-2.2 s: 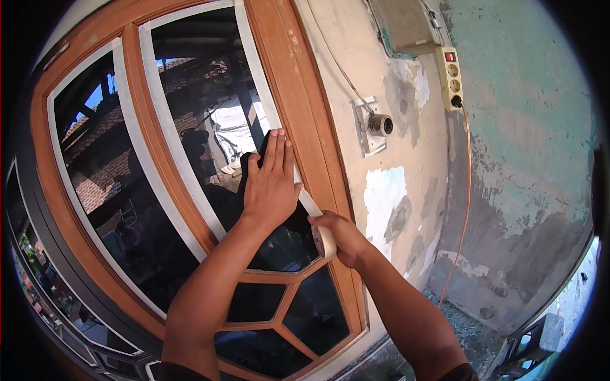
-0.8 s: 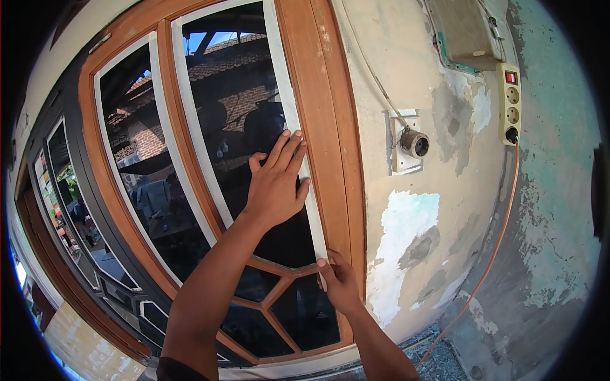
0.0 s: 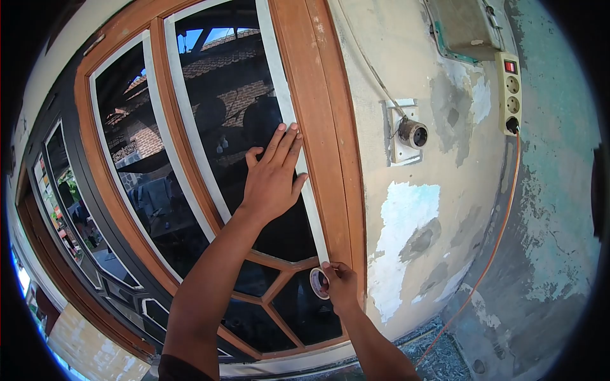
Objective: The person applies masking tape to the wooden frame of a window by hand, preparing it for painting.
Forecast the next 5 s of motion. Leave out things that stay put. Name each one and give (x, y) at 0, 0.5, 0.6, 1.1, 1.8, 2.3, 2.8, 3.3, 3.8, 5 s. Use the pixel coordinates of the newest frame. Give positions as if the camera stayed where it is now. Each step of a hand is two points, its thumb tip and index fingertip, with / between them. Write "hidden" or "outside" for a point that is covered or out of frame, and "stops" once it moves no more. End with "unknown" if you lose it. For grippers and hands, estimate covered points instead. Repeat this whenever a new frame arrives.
roll of masking tape: (321, 283) (333, 314) (333, 320) (336, 339) (338, 334) (322, 293) (322, 291) (327, 289) (319, 287) (328, 291)
left hand: (303, 174)/(297, 138) (304, 172)/(296, 134) (304, 173)/(295, 134) (302, 177)/(301, 136) (267, 23)/(253, 17) (272, 38)/(266, 21) (268, 46)/(263, 27) (270, 47)/(268, 29) (273, 58)/(270, 36) (294, 142)/(288, 114)
right hand: (325, 262)/(322, 268) (340, 297)/(338, 305) (339, 306)/(338, 312) (344, 326)/(341, 331) (344, 321)/(342, 327) (323, 272)/(323, 281) (323, 272)/(323, 278) (327, 269)/(327, 276) (318, 267)/(317, 274) (330, 270)/(329, 278)

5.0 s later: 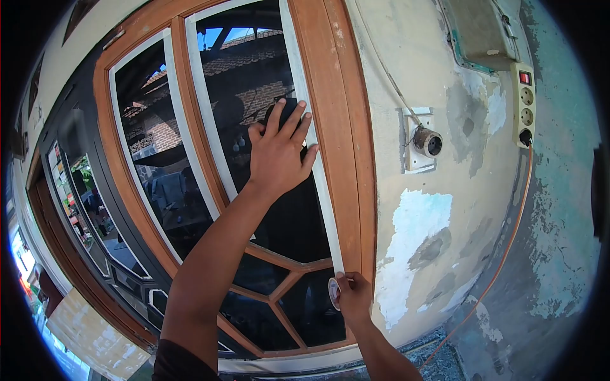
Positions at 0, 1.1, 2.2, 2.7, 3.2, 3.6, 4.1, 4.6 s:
roll of masking tape: (335, 293) (332, 281) (333, 279) (331, 279) (332, 278) (333, 278) (337, 281) (334, 287)
left hand: (311, 145)/(306, 117) (314, 158)/(306, 125) (321, 196)/(313, 160) (325, 222)/(319, 184) (329, 244)/(321, 207) (330, 248)/(322, 214) stops
right hand: (339, 272)/(337, 281) (336, 262)/(333, 268) (333, 256)/(331, 262) (331, 257)/(329, 263) (332, 256)/(330, 261) (332, 256)/(330, 261) (332, 264)/(336, 269) (335, 266)/(335, 265)

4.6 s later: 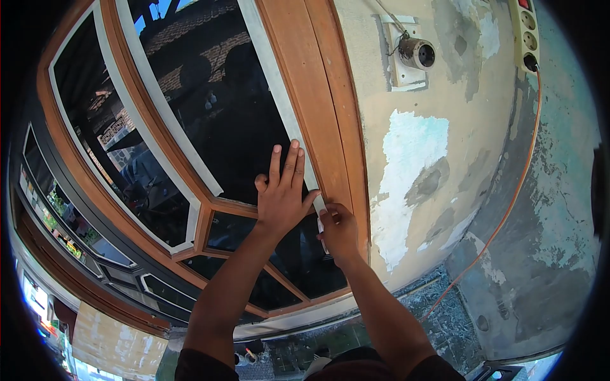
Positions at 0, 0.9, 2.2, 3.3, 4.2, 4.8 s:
roll of masking tape: (324, 235) hidden hidden hidden (341, 293) (354, 323)
left hand: (316, 192)/(297, 152) (314, 192)/(297, 151) (316, 194)/(300, 150) (316, 193)/(301, 152) (315, 196)/(309, 159) (314, 198)/(320, 165)
right hand: (321, 210)/(322, 209) (323, 205)/(326, 205) (322, 204)/(322, 203) (320, 209)/(322, 203) (342, 289)/(348, 281) (351, 317)/(357, 308)

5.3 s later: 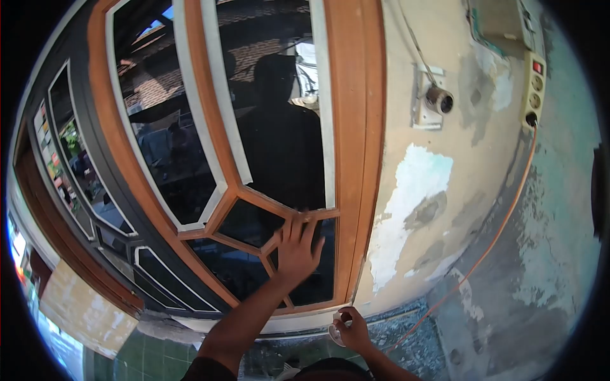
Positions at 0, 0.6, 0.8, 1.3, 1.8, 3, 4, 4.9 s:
roll of masking tape: (338, 332) (326, 322) (325, 317) (287, 285) (262, 268) (278, 262) (298, 259) (307, 241)
short strip of masking tape: hidden hidden hidden hidden hidden (318, 261) (304, 237) (309, 213)
left hand: (322, 241)/(315, 217) (332, 342)/(328, 331) (327, 340)/(322, 328) (291, 299)/(282, 300) (275, 274)/(276, 266) (298, 271)/(298, 266) (305, 243)/(304, 240) (302, 219)/(302, 219)
right hand: (336, 322)/(341, 313) (335, 309)/(342, 292) (339, 301)/(340, 295) (320, 273)/(320, 271) (306, 265)/(306, 263) (311, 258)/(312, 255) (309, 243)/(306, 233) (319, 215)/(323, 209)

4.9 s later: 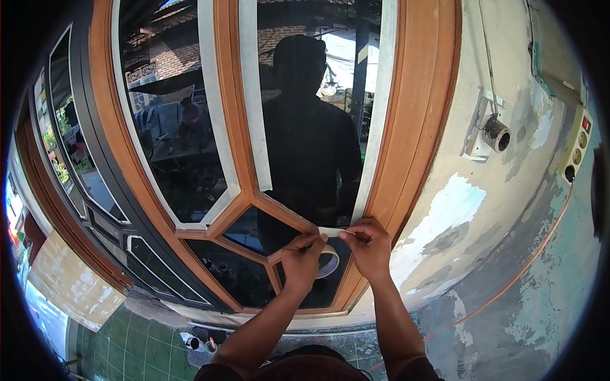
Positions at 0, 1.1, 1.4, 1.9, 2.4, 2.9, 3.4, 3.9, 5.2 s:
roll of masking tape: (324, 262) hidden hidden hidden hidden (297, 309) (281, 324) (289, 293) hidden
left hand: (322, 237)/(321, 236) (324, 230)/(319, 232) (324, 229)/(318, 232) (318, 226)/(312, 232) (314, 227)/(308, 237) (299, 292)/(292, 298) (278, 308)/(278, 301) (288, 311)/(282, 296) unknown
right hand: (343, 235)/(348, 229) (349, 225)/(354, 222) (348, 224)/(354, 221) (358, 223)/(366, 217) (358, 222)/(366, 224) (320, 236)/(321, 227) (315, 239)/(318, 228) (303, 305)/(306, 283) unknown

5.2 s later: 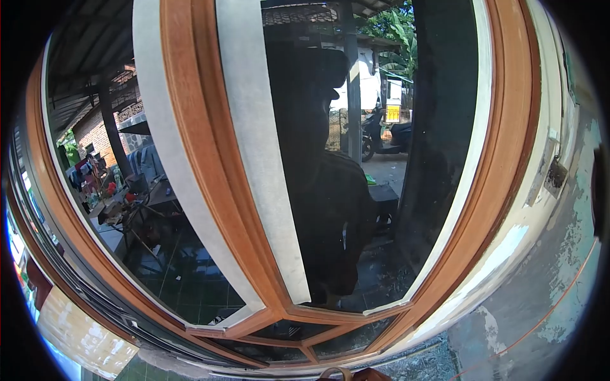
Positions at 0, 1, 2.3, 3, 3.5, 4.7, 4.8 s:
roll of masking tape: hidden outside (304, 380) (277, 364) (268, 318) (318, 376) (318, 378)

